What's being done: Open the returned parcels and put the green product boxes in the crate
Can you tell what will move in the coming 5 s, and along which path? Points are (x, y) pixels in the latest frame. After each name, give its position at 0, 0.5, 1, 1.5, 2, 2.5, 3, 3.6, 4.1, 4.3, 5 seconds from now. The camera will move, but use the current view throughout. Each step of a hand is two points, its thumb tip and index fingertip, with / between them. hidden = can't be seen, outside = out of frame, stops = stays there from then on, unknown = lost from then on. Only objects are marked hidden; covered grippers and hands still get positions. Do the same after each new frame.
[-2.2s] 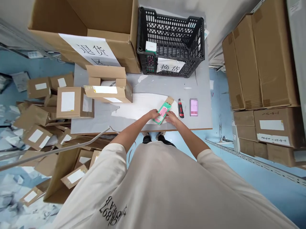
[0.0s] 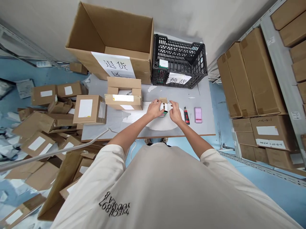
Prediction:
light blue bottle: hidden hidden (161, 109) (161, 109) (163, 108) (187, 95) (178, 109) (182, 109) (182, 109) (182, 109) (180, 111)
left hand: (163, 110)/(162, 104) (160, 111)/(164, 108) (159, 115)/(162, 106) (159, 115)/(161, 100) (159, 114)/(161, 98) (159, 114)/(162, 101) (155, 113)/(156, 106) (159, 109)/(158, 103) (158, 109)/(157, 103) (158, 108)/(157, 103) (167, 103)/(171, 98)
right hand: (169, 110)/(168, 101) (166, 109)/(164, 109) (162, 111)/(161, 110) (160, 112)/(160, 108) (162, 110)/(164, 106) (185, 96)/(190, 93) (179, 110)/(182, 107) (167, 109)/(167, 104) (168, 109)/(168, 104) (169, 112)/(168, 104) (180, 110)/(181, 107)

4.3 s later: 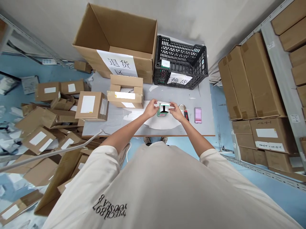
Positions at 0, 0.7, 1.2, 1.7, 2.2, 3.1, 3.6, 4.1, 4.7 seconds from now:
light blue bottle: (181, 108) (180, 110) (184, 98) (179, 94) (176, 94) (170, 94) (167, 93) (166, 93) (174, 100)
left hand: (158, 107)/(158, 102) (167, 101)/(172, 97) (186, 106)/(181, 98) (180, 98)/(175, 93) (176, 95)/(172, 93) (172, 95)/(168, 92) (167, 88)/(165, 92) (172, 100)/(166, 90) (175, 111)/(175, 98)
right hand: (169, 111)/(169, 104) (180, 109)/(182, 107) (195, 90)/(191, 84) (182, 101)/(177, 94) (180, 100)/(177, 94) (175, 100)/(174, 91) (174, 100)/(170, 93) (179, 96)/(175, 90) (177, 104)/(177, 85)

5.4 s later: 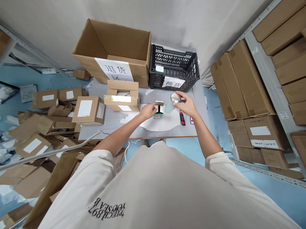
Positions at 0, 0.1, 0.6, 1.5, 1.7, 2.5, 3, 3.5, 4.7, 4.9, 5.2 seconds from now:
light blue bottle: (172, 103) (171, 103) (167, 105) (160, 102) (160, 103) (159, 105) (159, 109) (160, 108) hidden hidden hidden
left hand: (155, 110)/(158, 106) (156, 110)/(159, 104) (159, 111)/(161, 102) (154, 112)/(153, 97) (154, 113)/(153, 97) (154, 112)/(156, 98) (154, 114)/(156, 99) (151, 108)/(151, 104) (158, 114)/(158, 109) stops
right hand: (172, 105)/(174, 92) (171, 105)/(173, 92) (169, 107)/(170, 95) (162, 105)/(164, 92) (163, 106)/(165, 93) (161, 110)/(158, 97) (157, 112)/(160, 106) (163, 109)/(165, 104) (164, 112)/(163, 109) stops

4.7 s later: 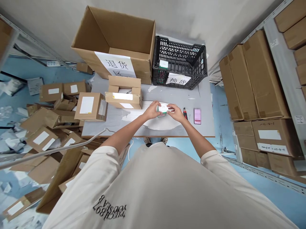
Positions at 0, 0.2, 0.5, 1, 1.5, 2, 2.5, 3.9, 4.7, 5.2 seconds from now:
green product box: (163, 109) (163, 109) (163, 109) (163, 109) (163, 109) (162, 109) (162, 112) (173, 66) stops
left hand: (160, 113)/(161, 107) (160, 112)/(161, 108) (160, 112)/(161, 108) (161, 113)/(161, 108) (161, 113)/(162, 108) (157, 111)/(161, 108) (158, 114)/(162, 110) (153, 90)/(157, 87) (152, 94)/(156, 91) (149, 100)/(152, 96)
right hand: (166, 112)/(166, 107) (167, 111)/(166, 109) (167, 110)/(166, 109) (167, 110)/(165, 109) (167, 110)/(165, 110) (163, 115)/(163, 110) (163, 114)/(163, 110) (173, 71)/(174, 64) (171, 74)/(171, 72) (168, 75)/(168, 73)

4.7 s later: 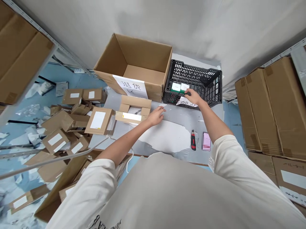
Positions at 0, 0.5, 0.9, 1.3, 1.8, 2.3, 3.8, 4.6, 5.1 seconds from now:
opened cardboard parcel: (133, 113) (133, 113) (135, 112) (142, 112) (145, 113) (145, 115) (82, 136) (86, 133) (86, 133)
left hand: (162, 116)/(166, 112) (158, 123)/(161, 118) (146, 127)/(148, 119) (126, 119)/(127, 116) (125, 120)/(129, 116) (126, 123)/(127, 112) (59, 162)/(51, 153) (94, 143)/(95, 134) (106, 137)/(103, 132)
right hand: (183, 96)/(184, 94) (180, 99)/(180, 97) (164, 114)/(164, 109) (148, 117)/(154, 107) (148, 117)/(153, 107) (145, 121)/(148, 113) (79, 132)/(75, 125) (112, 119)/(113, 115) (114, 118)/(113, 112)

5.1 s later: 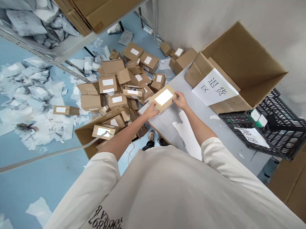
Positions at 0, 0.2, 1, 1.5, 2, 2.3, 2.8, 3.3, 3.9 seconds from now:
sealed cardboard parcel with white label: (163, 99) (164, 102) (198, 131) (204, 143) (203, 142) (208, 142) stops
left hand: (159, 112)/(157, 106) (160, 112)/(158, 106) (189, 133)/(190, 129) (196, 142)/(196, 136) (201, 137)/(198, 124) (205, 137)/(203, 124) (198, 134)/(197, 128) (197, 137)/(202, 127) (194, 139)/(196, 136)
right hand: (172, 99)/(173, 93) (175, 105)/(176, 98) (202, 143)/(208, 138) (208, 154)/(213, 148) (214, 146)/(217, 141) (221, 149)/(223, 145) (213, 148)/(213, 147) (212, 148)/(217, 141) (209, 153)/(211, 151)

